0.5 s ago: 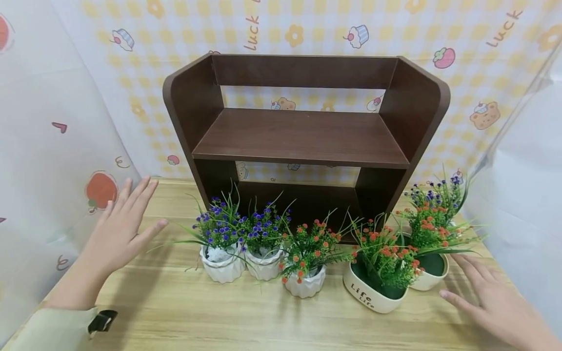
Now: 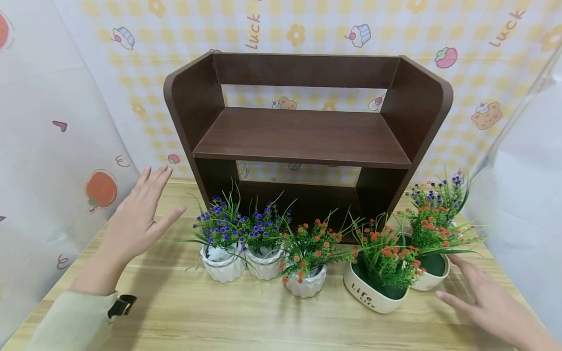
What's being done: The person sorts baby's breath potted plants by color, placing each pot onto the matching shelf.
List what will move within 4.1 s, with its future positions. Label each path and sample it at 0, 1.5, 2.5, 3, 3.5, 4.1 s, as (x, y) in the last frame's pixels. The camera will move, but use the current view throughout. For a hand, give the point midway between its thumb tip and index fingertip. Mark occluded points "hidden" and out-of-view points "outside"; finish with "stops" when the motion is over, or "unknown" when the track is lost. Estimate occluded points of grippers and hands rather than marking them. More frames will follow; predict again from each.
orange baby's breath in cream oval Life pot: (430, 258) (430, 258) (431, 259) (435, 256) (445, 248) (450, 241)
left hand: (173, 189) (198, 174) (192, 171) stops
right hand: (443, 274) (435, 269) (428, 268) (443, 260) (455, 255) (457, 251)

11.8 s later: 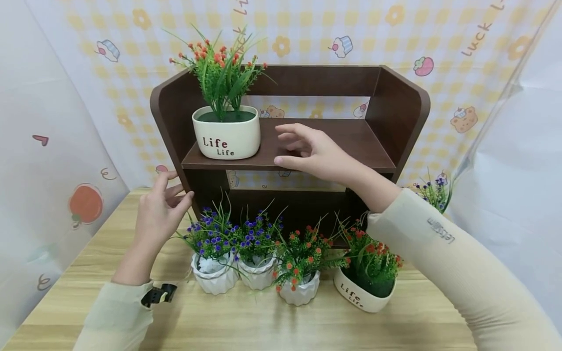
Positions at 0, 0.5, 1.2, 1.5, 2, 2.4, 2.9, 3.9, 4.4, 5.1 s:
orange baby's breath in cream oval Life pot: (366, 276) (366, 276) (366, 276) (366, 276) (366, 276) (366, 276) (366, 276) (365, 274) (368, 272) (392, 253)
left hand: (180, 184) (180, 184) (180, 184) (179, 184) (179, 184) (179, 184) (180, 183) (182, 185) (183, 192) (185, 200)
right hand: (272, 142) (305, 163) (372, 206) (403, 226) (421, 256) (401, 271) (391, 280) (369, 291) (377, 283) (398, 263)

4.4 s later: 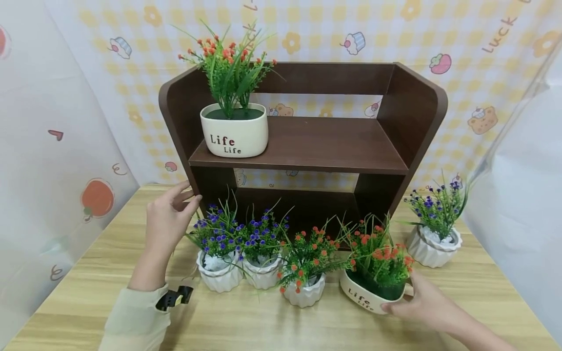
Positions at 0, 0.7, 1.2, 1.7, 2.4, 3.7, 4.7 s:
orange baby's breath in cream oval Life pot: (375, 277) (401, 259) (420, 244) (426, 232) (392, 212) (349, 160) (316, 123)
right hand: (384, 288) (407, 268) (429, 255) (435, 244) (405, 222) (361, 177) (327, 136)

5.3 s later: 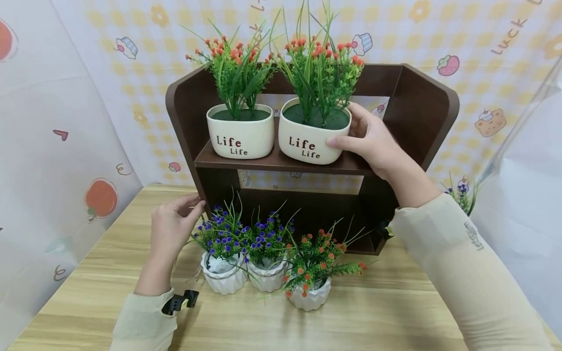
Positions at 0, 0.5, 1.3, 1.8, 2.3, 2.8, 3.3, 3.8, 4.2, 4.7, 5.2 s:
right hand: (325, 125) (323, 121) (328, 118) (349, 153) (392, 227) (371, 290) (345, 295) (336, 287) (326, 287) (320, 286) (317, 290)

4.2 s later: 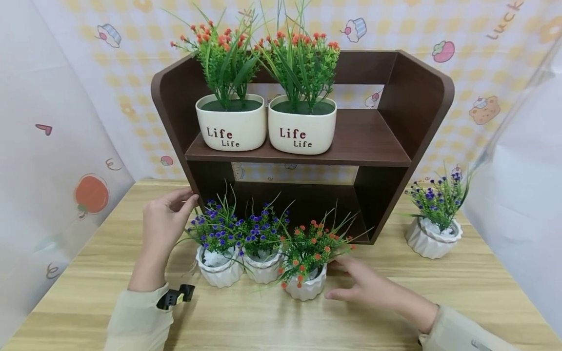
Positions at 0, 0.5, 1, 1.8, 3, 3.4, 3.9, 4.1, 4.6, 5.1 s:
orange baby's breath in white ribbed round pot: (306, 265) (306, 265) (306, 265) (305, 262) (329, 247) (346, 229) (371, 197) (379, 183) (389, 147) (377, 118)
right hand: (321, 279) (315, 278) (312, 281) (308, 278) (334, 264) (348, 250) (368, 222) (375, 209) (383, 175) (370, 145)

